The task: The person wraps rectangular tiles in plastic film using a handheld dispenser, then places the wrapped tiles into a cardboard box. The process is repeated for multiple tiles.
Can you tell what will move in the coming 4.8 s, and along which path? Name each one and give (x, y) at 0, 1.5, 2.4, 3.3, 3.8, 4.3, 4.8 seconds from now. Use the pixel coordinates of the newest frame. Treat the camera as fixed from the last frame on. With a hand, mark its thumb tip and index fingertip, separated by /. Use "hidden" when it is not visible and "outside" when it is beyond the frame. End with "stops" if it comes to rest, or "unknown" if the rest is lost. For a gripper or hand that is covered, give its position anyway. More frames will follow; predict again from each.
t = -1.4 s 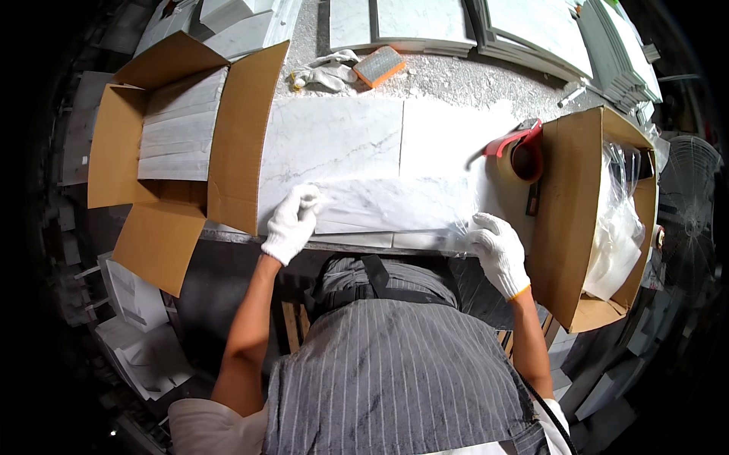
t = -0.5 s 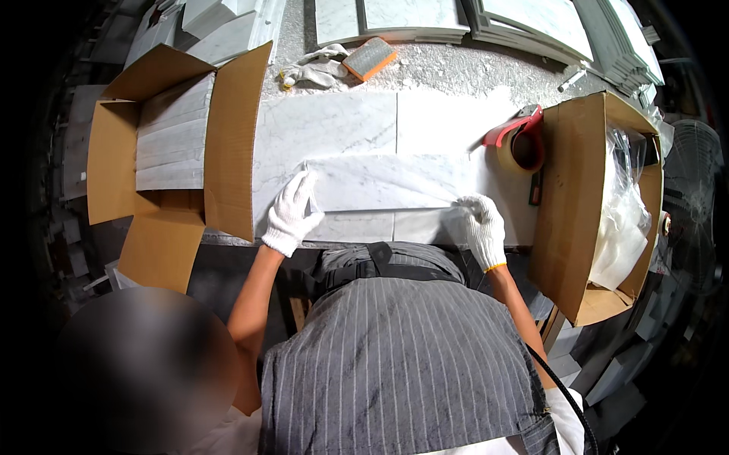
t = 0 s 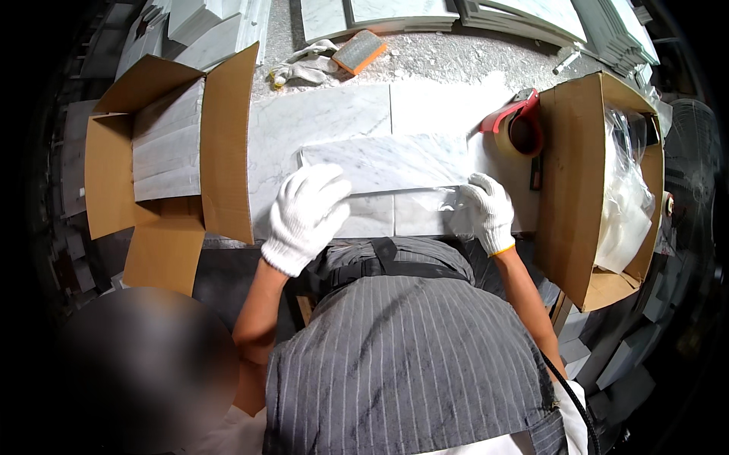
white marble tile: (374, 9) (374, 9) (362, 15) outside outside (319, 4) outside
left hand: (339, 207)/(343, 180) (384, 14)/outside outside (391, 38)/(392, 14) (339, 19)/outside outside outside
right hand: (472, 200)/(467, 190) (429, 179)/(436, 158) (425, 178)/(433, 163) (431, 176)/(437, 158) stops

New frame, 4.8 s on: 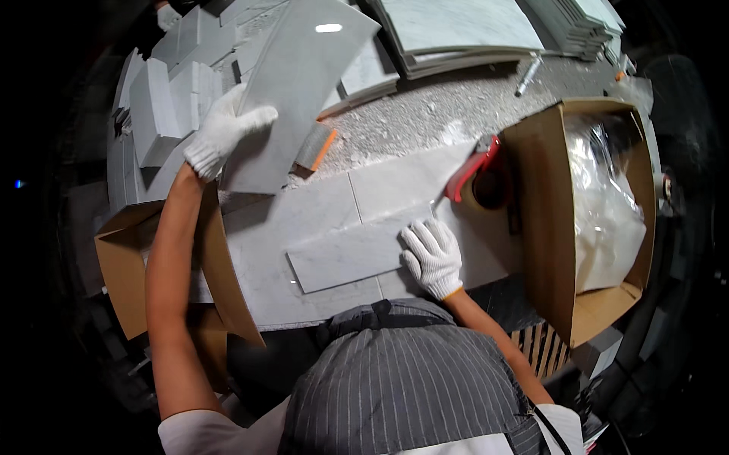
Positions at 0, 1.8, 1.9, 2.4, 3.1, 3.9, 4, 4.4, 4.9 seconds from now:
white marble tile: (296, 91) (365, 247) stops
clear plastic film sheet: (362, 256) (362, 256) (362, 256) (362, 256) (385, 299) (373, 306) (372, 308) (368, 307) (329, 250)
left hand: (276, 112)/(273, 93) (322, 261)/(280, 246) (317, 264)/(284, 252) (318, 277)/(284, 267) (326, 304)/(339, 306) (329, 309)/(310, 300) (325, 309)/(309, 300) (319, 312)/(327, 306) (376, 293)/(368, 280)
right hand: (408, 252)/(409, 231) (460, 232)/(465, 216) (443, 230)/(453, 219) (434, 257)/(456, 227) (448, 278)/(443, 282) (452, 272)/(443, 267) (439, 271)/(429, 270) (407, 258)/(398, 264) (362, 132)/(343, 117)

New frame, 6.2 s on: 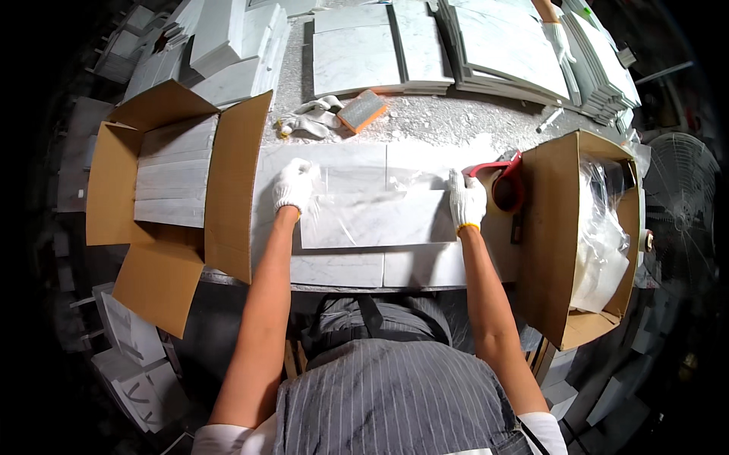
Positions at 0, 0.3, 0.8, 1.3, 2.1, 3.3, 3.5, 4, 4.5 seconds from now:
white marble tile with grey streaks: (516, 66) (516, 66) (516, 66) (516, 66) (526, 79) (470, 121) (410, 192) (387, 230) (387, 221)
clear plastic film sheet: (382, 182) (379, 173) (398, 180) (391, 175) (397, 172) (375, 183) (392, 157) (378, 169) (378, 162)
left hand: (318, 167)/(310, 168) (376, 201)/(373, 178) (430, 152)/(423, 122) (475, 63)/(451, 52) (511, 99)/(504, 52) (459, 157)/(476, 98) (393, 232)/(426, 165) (386, 264)/(413, 217) (384, 249)/(411, 200)
right hand: (457, 173)/(458, 183) (456, 171)/(456, 184) (452, 173)/(453, 185) (446, 181)/(447, 196) (446, 179)/(446, 196) (444, 179)/(442, 188) (444, 175)/(444, 185) stops

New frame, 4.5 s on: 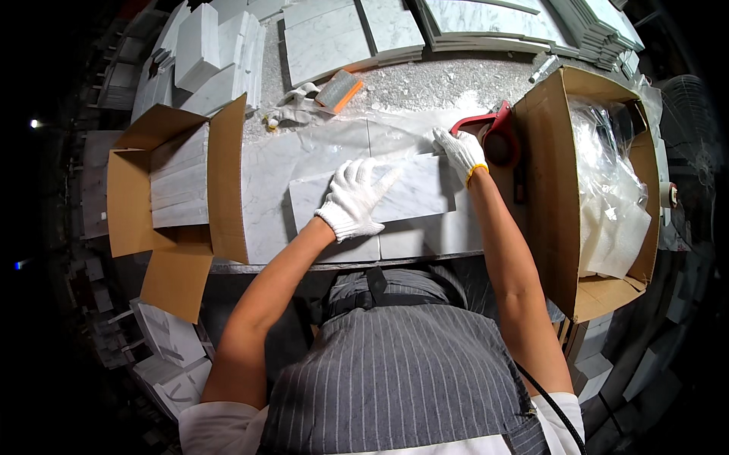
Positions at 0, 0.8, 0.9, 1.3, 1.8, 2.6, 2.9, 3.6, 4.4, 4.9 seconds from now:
stack of white marble tiles: (376, 199) (376, 199) (376, 199) (376, 199) (376, 199) (376, 199) (376, 199) (359, 192) (357, 196) (359, 206)
white marble tile with grey streaks: (375, 195) (377, 189) (372, 189) (372, 189) (372, 189) (372, 189) (372, 189) (367, 180) (366, 190) (370, 201)
clear plastic film sheet: (367, 139) (374, 137) (371, 138) (357, 140) (378, 173) (397, 204) (385, 199) (369, 187) (367, 194) (371, 203)
left hand: (377, 223)/(395, 170) (389, 224)/(396, 165) (392, 224)/(383, 160) (312, 187)/(276, 170) (321, 168)/(298, 135) (371, 223)/(372, 184) (370, 222)/(379, 176) (329, 211)/(350, 173) (338, 206)/(311, 165) (325, 199)/(310, 195)
right hand: (435, 129)/(437, 146) (435, 141)/(434, 144) (435, 142)/(436, 144) (432, 122)/(435, 109) (466, 157)/(456, 149) (454, 244)/(450, 232) (433, 211)/(438, 171) (431, 192)/(409, 159) (431, 192)/(458, 161) (429, 179)/(454, 186)

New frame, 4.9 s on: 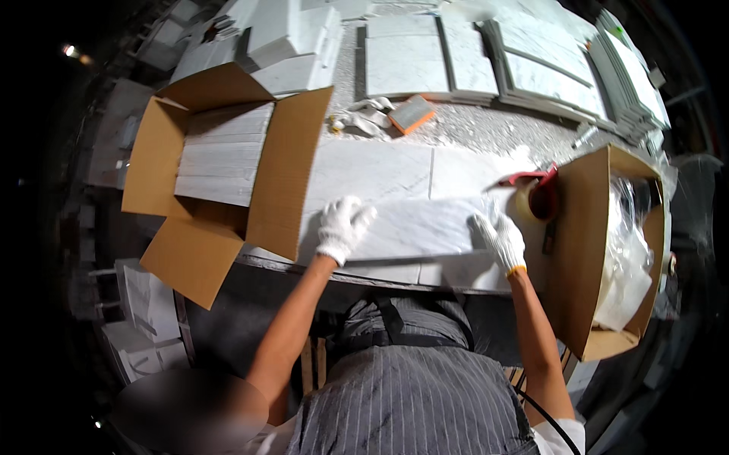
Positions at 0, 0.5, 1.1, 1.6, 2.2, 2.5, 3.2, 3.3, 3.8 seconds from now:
stack of white marble tiles: (416, 229) (399, 281) (398, 267) (416, 235) (415, 239) (415, 237) (423, 243) (422, 256) (380, 305)
white marble tile with grey streaks: (416, 226) (399, 282) (398, 268) hidden hidden hidden hidden hidden hidden
clear plastic film sheet: (416, 229) (399, 281) (398, 267) (417, 235) (416, 239) (416, 237) (423, 243) (423, 255) (383, 303)
left hand: (373, 214)/(357, 206) (342, 280)/(333, 281) (344, 264)/(339, 266) (369, 262)/(342, 217) (369, 276)/(340, 215) (379, 275)/(355, 210) (366, 264)/(369, 231) (370, 280)/(370, 243) (311, 325)/(310, 280)
right hand: (476, 218)/(492, 229) (452, 269)/(474, 252) (451, 259)/(463, 245) (471, 254)/(487, 213) (500, 218)/(499, 192) (481, 258)/(490, 191) (481, 256)/(479, 215) (482, 266)/(480, 227) (474, 322)/(470, 269)

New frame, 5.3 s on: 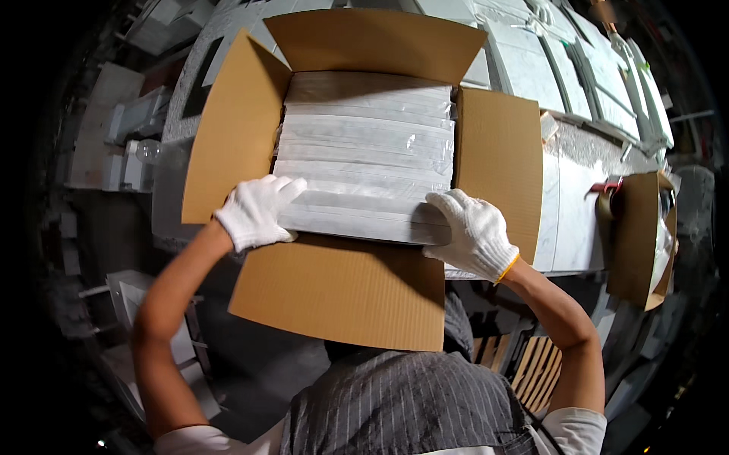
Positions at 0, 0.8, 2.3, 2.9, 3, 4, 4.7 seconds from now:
stack of white marble tiles: (362, 217) (378, 221) hidden hidden hidden hidden (500, 233)
clear plastic film sheet: (362, 217) (378, 221) hidden hidden hidden hidden (500, 233)
white foam sheet: hidden hidden (647, 266) (665, 272) (665, 271) (668, 261) (571, 246)
left hand: (289, 231)/(296, 188) (370, 222)/(376, 181) (584, 273)/(597, 268) (666, 271)/(656, 271) (664, 268)/(653, 270) (670, 258)/(661, 264) (572, 251)/(561, 261)
right hand: (433, 247)/(435, 204) (412, 242)/(412, 212) (636, 276)/(643, 269) (651, 276)/(653, 267) (650, 277)/(652, 267) (624, 271)/(621, 268) (671, 264)/(665, 253)

